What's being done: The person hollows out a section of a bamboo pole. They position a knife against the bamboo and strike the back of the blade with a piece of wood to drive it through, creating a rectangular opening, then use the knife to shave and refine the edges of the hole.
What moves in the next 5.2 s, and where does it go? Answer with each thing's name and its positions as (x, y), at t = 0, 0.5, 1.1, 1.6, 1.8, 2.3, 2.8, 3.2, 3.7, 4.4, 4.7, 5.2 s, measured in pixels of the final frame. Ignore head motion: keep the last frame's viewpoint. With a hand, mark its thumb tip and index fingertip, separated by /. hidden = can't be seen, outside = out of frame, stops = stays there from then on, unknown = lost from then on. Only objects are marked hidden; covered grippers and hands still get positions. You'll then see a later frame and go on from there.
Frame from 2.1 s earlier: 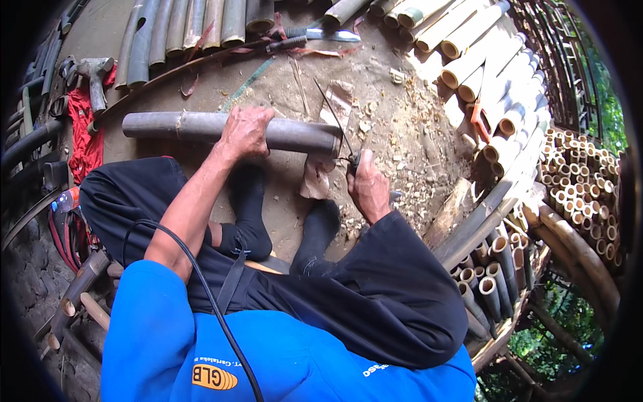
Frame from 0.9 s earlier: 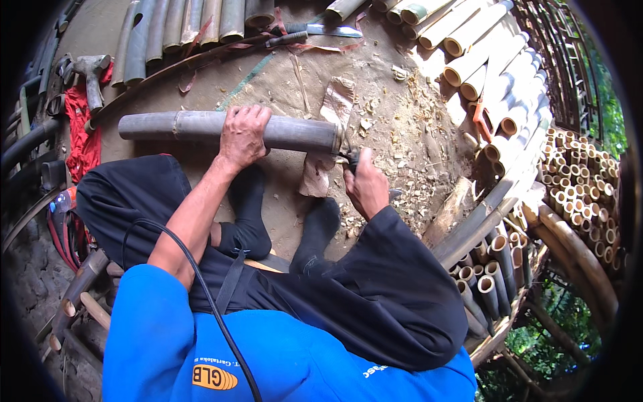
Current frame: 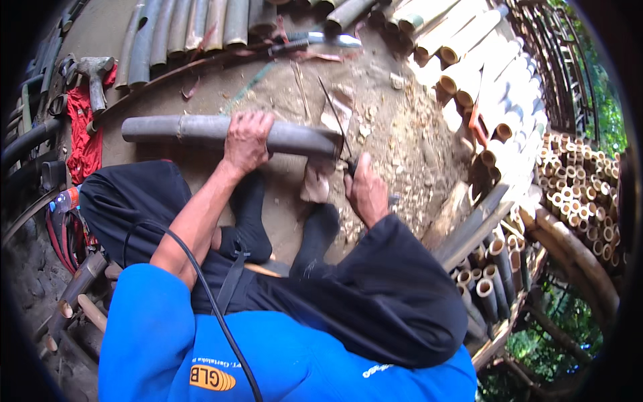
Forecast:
dark machete with wrapped handle: (341, 129) (336, 120) (358, 134) (357, 135) (348, 127) (344, 117) (356, 119) (348, 117) (370, 124) (345, 127) (368, 140) (350, 144)
right hand: (348, 173)/(363, 156) (346, 172)/(361, 156) (351, 167)/(363, 158) (357, 175)/(372, 167) (352, 172)/(365, 160) (345, 168)/(361, 150) (350, 167)/(362, 153) (348, 168)/(360, 157) (357, 169)/(372, 156) (351, 170)/(365, 160) stops

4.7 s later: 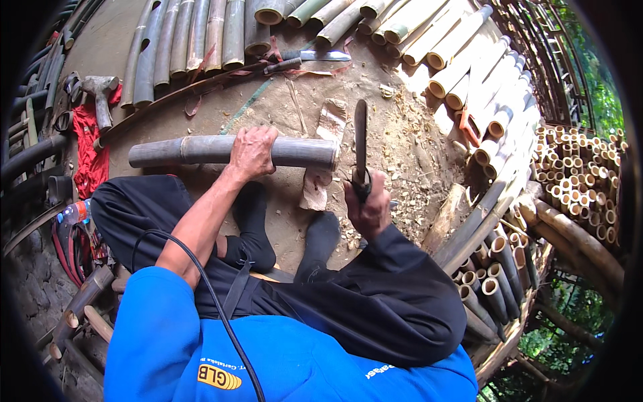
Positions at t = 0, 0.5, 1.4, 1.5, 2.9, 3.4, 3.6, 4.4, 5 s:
gray bamboo pole section: (233, 150) (234, 151) (230, 149) (235, 148) (341, 104) (344, 131) (373, 164) (356, 176) (358, 177)
dark machete with wrapped handle: (361, 153) (345, 159) (351, 151) (341, 153) (435, 193) stops
pale wooden support block: (328, 136) (328, 136) (328, 136) (328, 136) (328, 136) (377, 133) (370, 116) (354, 121) (353, 120)
left hand: (268, 159)/(270, 139) (266, 153)/(270, 143) (266, 165)/(267, 143) (267, 164)/(269, 140) (353, 120)/(349, 84) (346, 138)/(341, 122) (363, 183)/(363, 159) (349, 202)/(333, 184) (353, 207)/(342, 192)
right hand: (346, 183)/(359, 173) (345, 185)/(358, 177) (340, 183)/(354, 177) (342, 187)/(355, 181) (321, 186)/(350, 171) (381, 162)/(396, 141) (391, 163)/(401, 138) (382, 159)/(391, 133) (381, 159)/(390, 136)

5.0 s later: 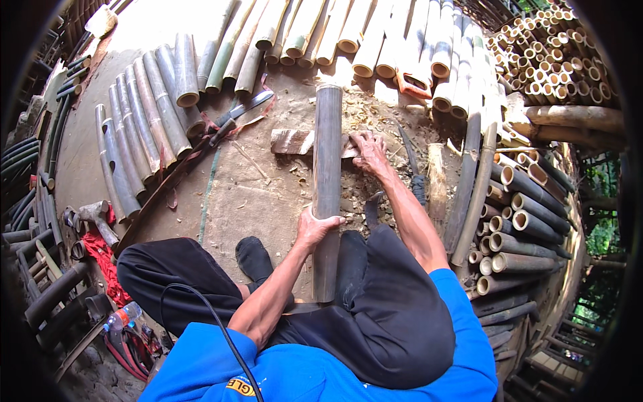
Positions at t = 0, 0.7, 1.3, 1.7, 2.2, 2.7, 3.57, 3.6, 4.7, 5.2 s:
gray bamboo pole section: (327, 193) (331, 206) (330, 174) (328, 166) stops
shiny knife with black handle: (246, 107) (246, 107) (253, 107) (242, 105) (223, 78) (286, 114) (306, 129) (306, 129) (309, 131) (316, 134)
frayed wooden club: (437, 184) (437, 184) (437, 184) (437, 184) (437, 184) (445, 179) (401, 120) (401, 120) (337, 110) (345, 101)
left hand: (343, 219)/(329, 210) (330, 198)/(325, 202) (246, 128)/(238, 124) (239, 116)/(232, 111) (225, 83)/(227, 93) (271, 126)/(265, 125) (295, 131)/(276, 132) (296, 131)/(274, 132) (301, 136)/(280, 133) (302, 139)/(283, 134)
right hand: (355, 162)/(351, 138) (401, 225)/(407, 205) (336, 164)/(350, 149) (358, 199)/(362, 187) (442, 211)/(461, 213) (444, 208)/(441, 206) (406, 175)/(410, 167) (406, 176)/(409, 167) (385, 158)/(386, 138) (390, 153)/(391, 128)

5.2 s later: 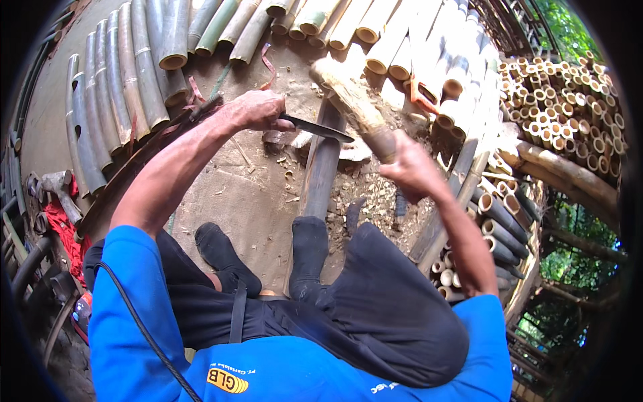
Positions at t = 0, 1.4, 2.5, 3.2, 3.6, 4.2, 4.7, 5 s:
shiny knife with black handle: (306, 126) (294, 129) (320, 116) (286, 170) (287, 169) (290, 162) (283, 158) (285, 159)
frayed wooden club: (357, 109) (330, 122) (425, 127) (409, 148) (403, 152) (333, 245) (301, 242) (306, 256)
left hand: (290, 130)/(269, 119) (282, 138)/(260, 134) (302, 92)/(292, 87) (258, 172)/(253, 162) (258, 170)/(253, 162) (253, 158)/(253, 156) (245, 152)/(246, 151) (250, 145)/(253, 143)
right hand: (385, 167)/(391, 139) (359, 196)/(371, 164) (416, 162)/(402, 163) (392, 181)/(400, 173) (387, 191)/(397, 176) (365, 193)/(364, 183) (363, 193)/(358, 179) (356, 199)/(355, 189)

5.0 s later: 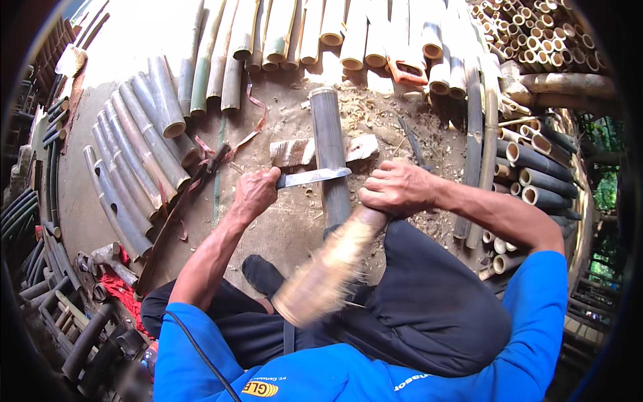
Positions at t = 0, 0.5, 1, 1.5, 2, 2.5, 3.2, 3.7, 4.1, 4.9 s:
shiny knife with black handle: (305, 178) (301, 176) (304, 172) (307, 174) (302, 140) (299, 144) (305, 148) (305, 151) (308, 72) (306, 140)
frayed wooden club: (337, 259) (332, 194) (348, 171) (347, 109) (410, 98) (390, 67) (345, 93) (343, 89) (412, 92) (329, 172)
left hand: (270, 176)/(272, 172) (269, 182)/(267, 182) (276, 176)/(274, 178) (288, 189)/(277, 176) (290, 145)/(271, 152) (286, 153)/(266, 153) (293, 156)/(268, 154) (289, 164)/(274, 168) (294, 100)/(282, 107) (279, 185)/(275, 181)
right hand: (376, 194)/(370, 185) (382, 171)/(377, 160) (390, 150)/(385, 140) (398, 156)/(402, 123) (405, 141)/(410, 125) (384, 144)/(394, 106) (389, 128)/(383, 99) (370, 136)/(371, 102) (420, 121)/(402, 120) (385, 192)/(380, 161)

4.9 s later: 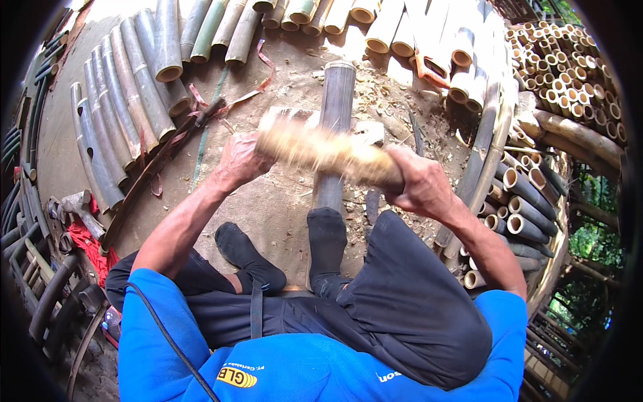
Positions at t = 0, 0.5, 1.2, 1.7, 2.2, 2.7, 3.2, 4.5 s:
shiny knife with black handle: (312, 113) (301, 151) (309, 147) (303, 147) (299, 142) (301, 112) (295, 117) (292, 151)
frayed wooden club: (332, 154) (331, 192) (350, 200) (326, 231) (357, 149) (436, 87) (360, 93) (348, 87)
left hand: (272, 154)/(268, 150) (261, 153)/(263, 150) (274, 142)/(272, 142) (268, 140)/(267, 140) (274, 137)/(273, 138) (287, 118)/(269, 119) (277, 123)/(256, 118) (265, 157)/(257, 148)
right hand: (387, 188)/(391, 156) (374, 179)/(371, 165) (388, 166)/(383, 148) (376, 179)/(373, 168) (412, 141)/(406, 122) (419, 133)/(425, 101) (374, 160)/(389, 123) (376, 148)/(384, 114)

